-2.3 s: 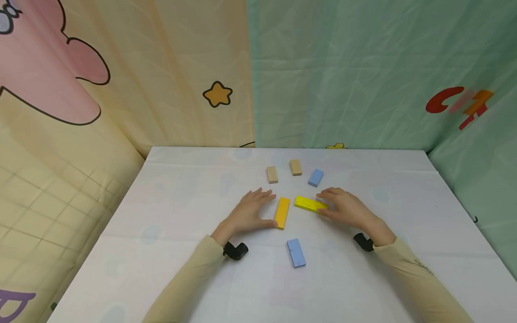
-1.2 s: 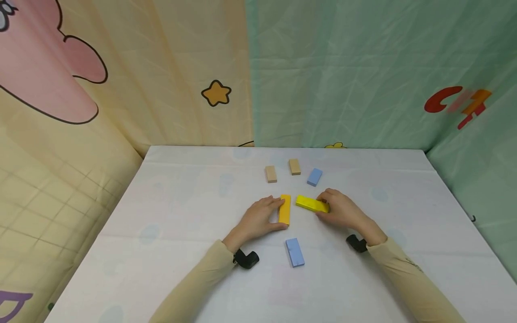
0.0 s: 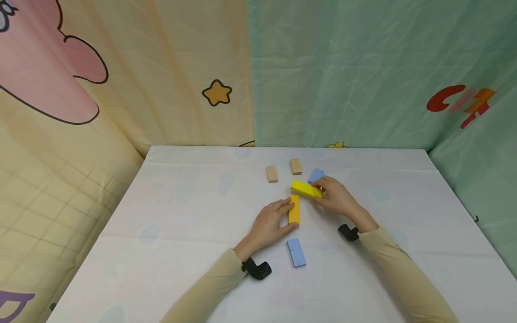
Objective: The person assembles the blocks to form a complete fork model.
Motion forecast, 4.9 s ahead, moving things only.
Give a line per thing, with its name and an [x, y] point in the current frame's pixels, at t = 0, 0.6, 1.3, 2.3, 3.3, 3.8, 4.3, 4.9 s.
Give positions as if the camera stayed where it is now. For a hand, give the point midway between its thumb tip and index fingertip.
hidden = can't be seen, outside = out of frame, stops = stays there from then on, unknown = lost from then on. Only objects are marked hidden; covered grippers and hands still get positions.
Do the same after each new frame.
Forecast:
long yellow block: [307, 189] [297, 188] stops
right hand: [310, 194] [301, 191] stops

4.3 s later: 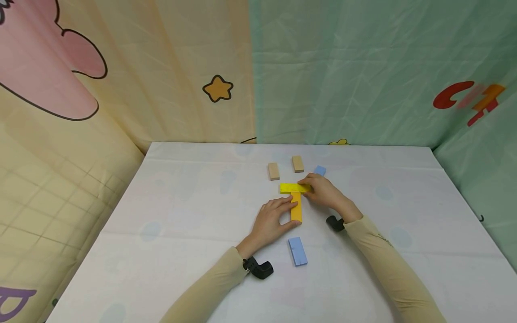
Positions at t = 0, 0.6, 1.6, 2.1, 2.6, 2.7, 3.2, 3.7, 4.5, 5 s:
right hand: [300, 189] [300, 190] [301, 191] [302, 190] [306, 201] [306, 209] [303, 249] [302, 261] [301, 258] [300, 251]

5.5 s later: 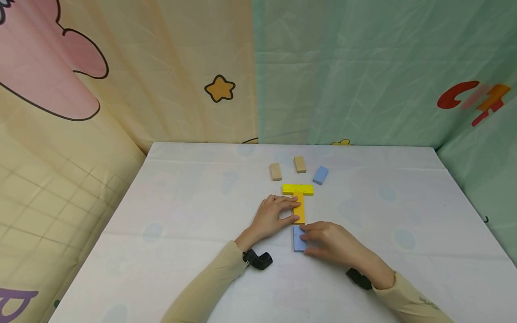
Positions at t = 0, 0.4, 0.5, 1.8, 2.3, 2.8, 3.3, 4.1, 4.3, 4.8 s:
left hand: [298, 212] [298, 212] [298, 212] [299, 214] [298, 222] stops
right hand: [303, 247] [302, 246] [302, 245] [303, 245] [304, 242] [305, 240] [306, 240] [315, 195] [320, 183] [319, 182]

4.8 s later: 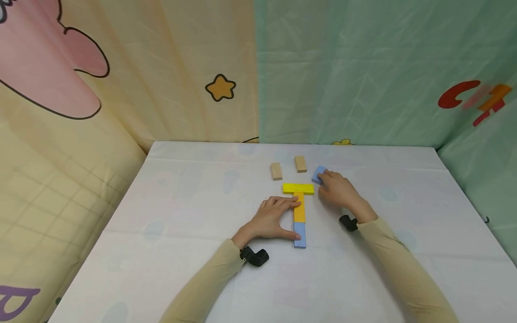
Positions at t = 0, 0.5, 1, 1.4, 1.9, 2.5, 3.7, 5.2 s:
light blue block: [320, 175] [313, 175] [311, 175] [310, 175] [308, 176] [308, 176] [308, 175] hidden
right hand: [319, 181] [312, 181] [310, 182] [311, 183] [310, 183] [310, 184] [310, 183] [299, 172]

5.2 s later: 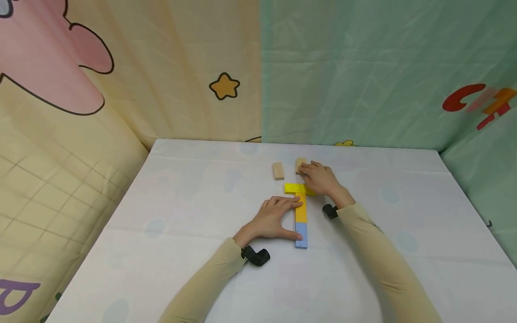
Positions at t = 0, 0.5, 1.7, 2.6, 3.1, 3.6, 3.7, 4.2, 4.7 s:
right hand: [301, 172] [302, 177] [302, 183] [300, 185] [300, 190] [299, 194] stops

